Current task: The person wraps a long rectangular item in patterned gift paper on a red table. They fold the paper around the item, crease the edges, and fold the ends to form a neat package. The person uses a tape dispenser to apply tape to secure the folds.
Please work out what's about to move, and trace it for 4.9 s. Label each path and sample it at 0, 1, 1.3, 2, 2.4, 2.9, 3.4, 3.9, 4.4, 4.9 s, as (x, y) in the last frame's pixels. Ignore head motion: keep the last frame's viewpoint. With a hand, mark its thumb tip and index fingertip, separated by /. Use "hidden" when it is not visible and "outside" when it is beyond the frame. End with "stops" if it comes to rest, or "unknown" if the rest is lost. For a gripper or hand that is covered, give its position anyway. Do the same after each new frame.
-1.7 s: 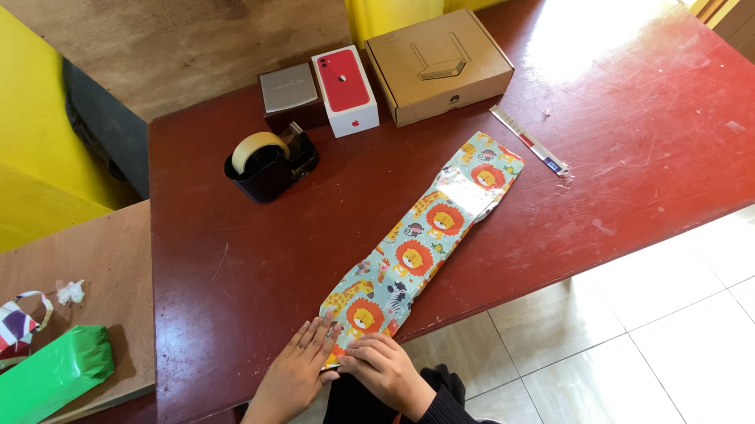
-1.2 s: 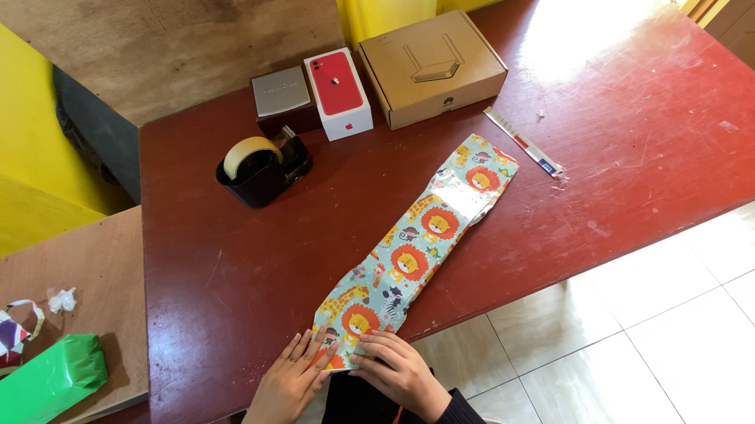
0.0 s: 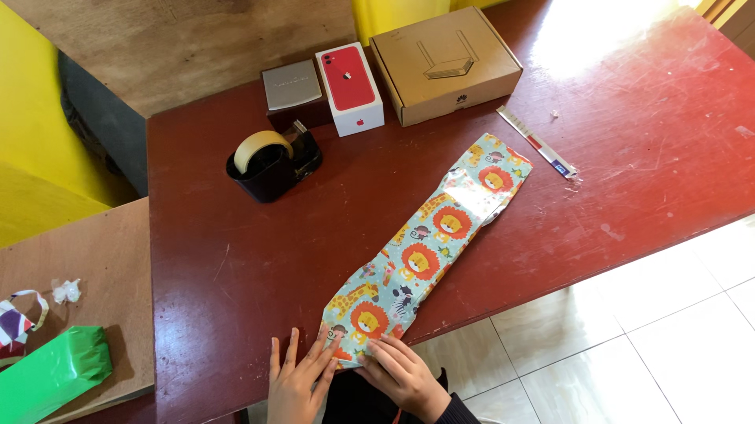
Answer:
left hand: (334, 365)/(336, 339) (349, 383)/(360, 364) (363, 379)/(371, 365) (378, 361)/(371, 352) (374, 361)/(362, 356) (371, 355)/(353, 338) (367, 364)/(384, 343) (369, 367)/(387, 346) (373, 360)/(388, 346) (378, 348)/(383, 336)
right hand: (361, 371)/(364, 358) (391, 389)/(383, 374) (405, 388)/(400, 379) (405, 365)/(411, 358) (408, 362)/(415, 360) (399, 375)/(405, 353) (412, 371)/(406, 353) (421, 380)/(414, 360) (423, 372)/(421, 358) (417, 361)/(427, 355)

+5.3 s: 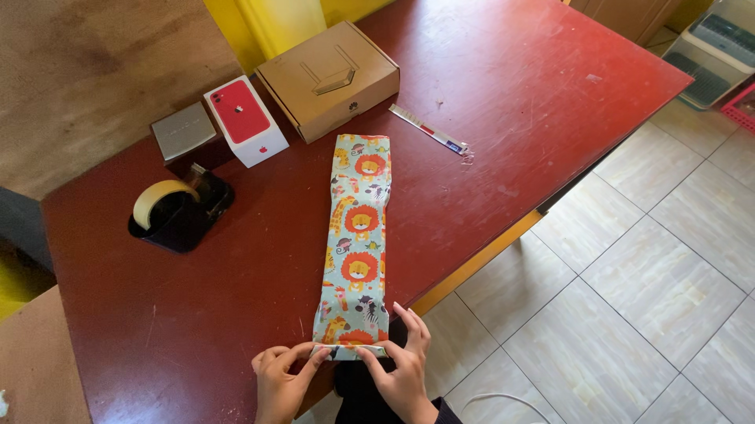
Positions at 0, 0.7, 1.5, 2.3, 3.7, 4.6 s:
left hand: (326, 355)/(318, 346) (327, 347)/(296, 337) (327, 364)/(332, 338) (318, 345)/(320, 329) (303, 359)/(314, 343) (318, 366)/(322, 353)
right hand: (361, 352)/(370, 349) (365, 341)/(389, 327) (371, 338)/(370, 338) (368, 345)/(364, 331) (368, 361)/(366, 349) (354, 372)/(362, 362)

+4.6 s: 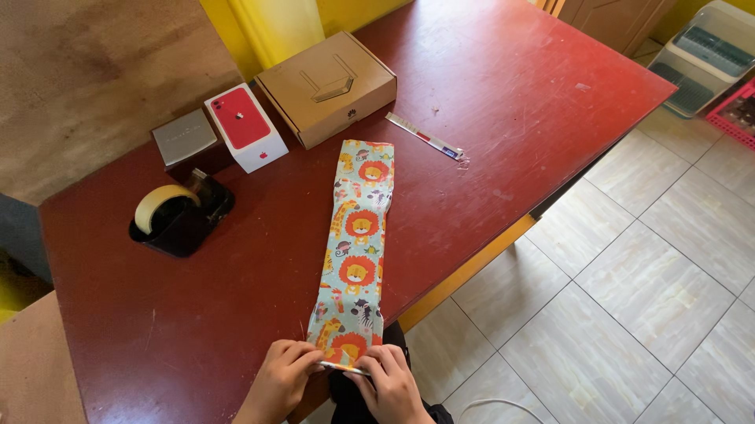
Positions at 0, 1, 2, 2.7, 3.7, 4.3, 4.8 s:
left hand: (315, 370)/(319, 357) (329, 395)/(319, 351) (319, 390)/(318, 381) (322, 381)/(316, 364) (321, 380)/(329, 363) (316, 392)/(329, 368) (316, 375)/(323, 364)
right hand: (351, 376)/(360, 365) (349, 389)/(355, 361) (353, 395)/(358, 386) (354, 384)/(363, 372) (353, 371)/(350, 365) (361, 380)/(351, 367) (347, 376)/(355, 367)

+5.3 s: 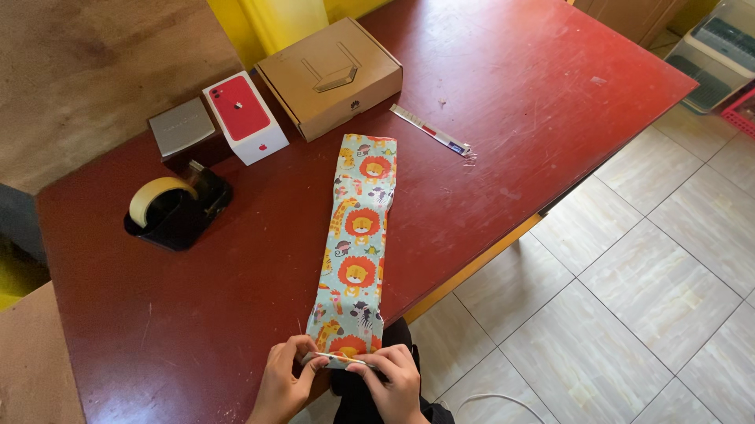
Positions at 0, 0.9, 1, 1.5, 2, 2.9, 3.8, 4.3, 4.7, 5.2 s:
long package in animal-print gift paper: (355, 252) (351, 254) (351, 254) (336, 267) (259, 316) (155, 396) (91, 346) (90, 345) (75, 351) (70, 348)
left hand: (325, 359)/(314, 351) (320, 356)/(311, 350) (321, 356)/(312, 350) (309, 370)/(302, 365) outside outside outside outside/(118, 422) outside outside
right hand: (352, 367)/(359, 358) (354, 359)/(356, 356) (354, 359)/(356, 356) (344, 368)/(349, 364) (288, 421)/(292, 416) outside (175, 394)/(185, 385) (167, 398)/(177, 381) (162, 406)/(157, 398) (178, 410)/(156, 402)

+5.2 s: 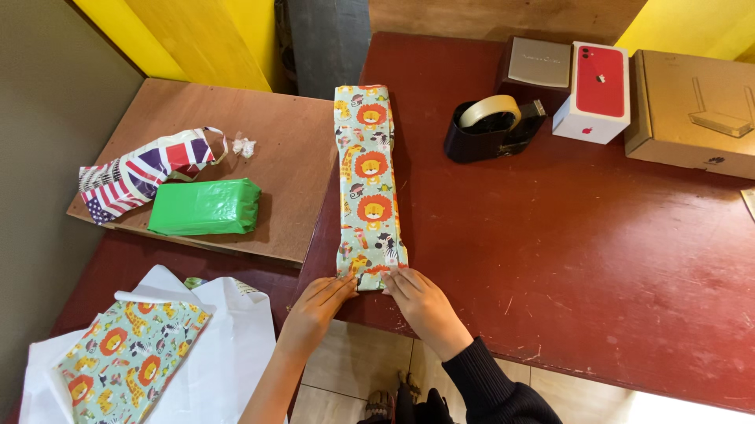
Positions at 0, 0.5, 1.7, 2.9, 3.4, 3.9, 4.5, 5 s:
left hand: (346, 299)/(351, 279) (348, 275)/(343, 265) (343, 263)/(334, 263) (335, 281)/(344, 264) (355, 271)/(340, 255) (347, 268)/(341, 258) (337, 259)/(335, 252) (335, 259)/(333, 250)
right hand: (394, 295)/(387, 276) (386, 274)/(390, 263) (395, 266)/(404, 269) (388, 275)/(399, 258) (388, 256)/(397, 247) (391, 259)/(400, 254) (396, 263)/(401, 255) (400, 261)/(405, 240)

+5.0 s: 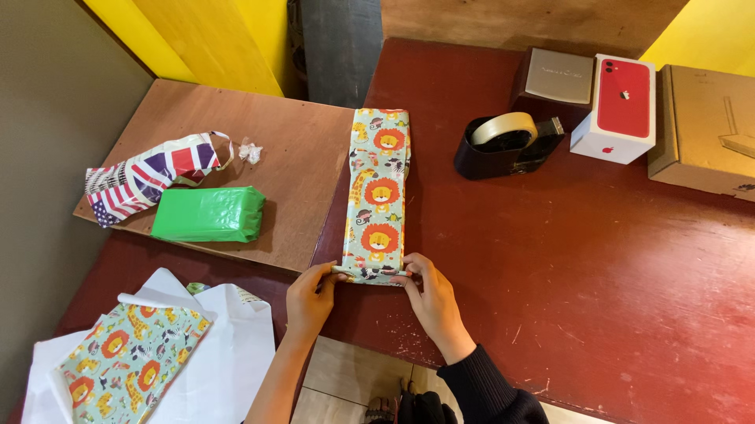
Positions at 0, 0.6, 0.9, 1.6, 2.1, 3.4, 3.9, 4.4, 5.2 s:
left hand: (335, 273)/(333, 263) (330, 289)/(330, 282) (334, 304)/(343, 287) (336, 298)/(348, 284) (339, 290)/(345, 281) (338, 278)/(339, 266) (350, 274)/(343, 254) (349, 270)/(344, 256) (357, 264)/(343, 265)
right hand: (401, 279)/(407, 257) (400, 285)/(405, 274) (409, 308)/(412, 299) (417, 286)/(423, 277) (421, 284)/(421, 273) (402, 276)/(400, 260) (403, 271)/(408, 267) (400, 266)/(408, 266) (401, 273)/(410, 244)

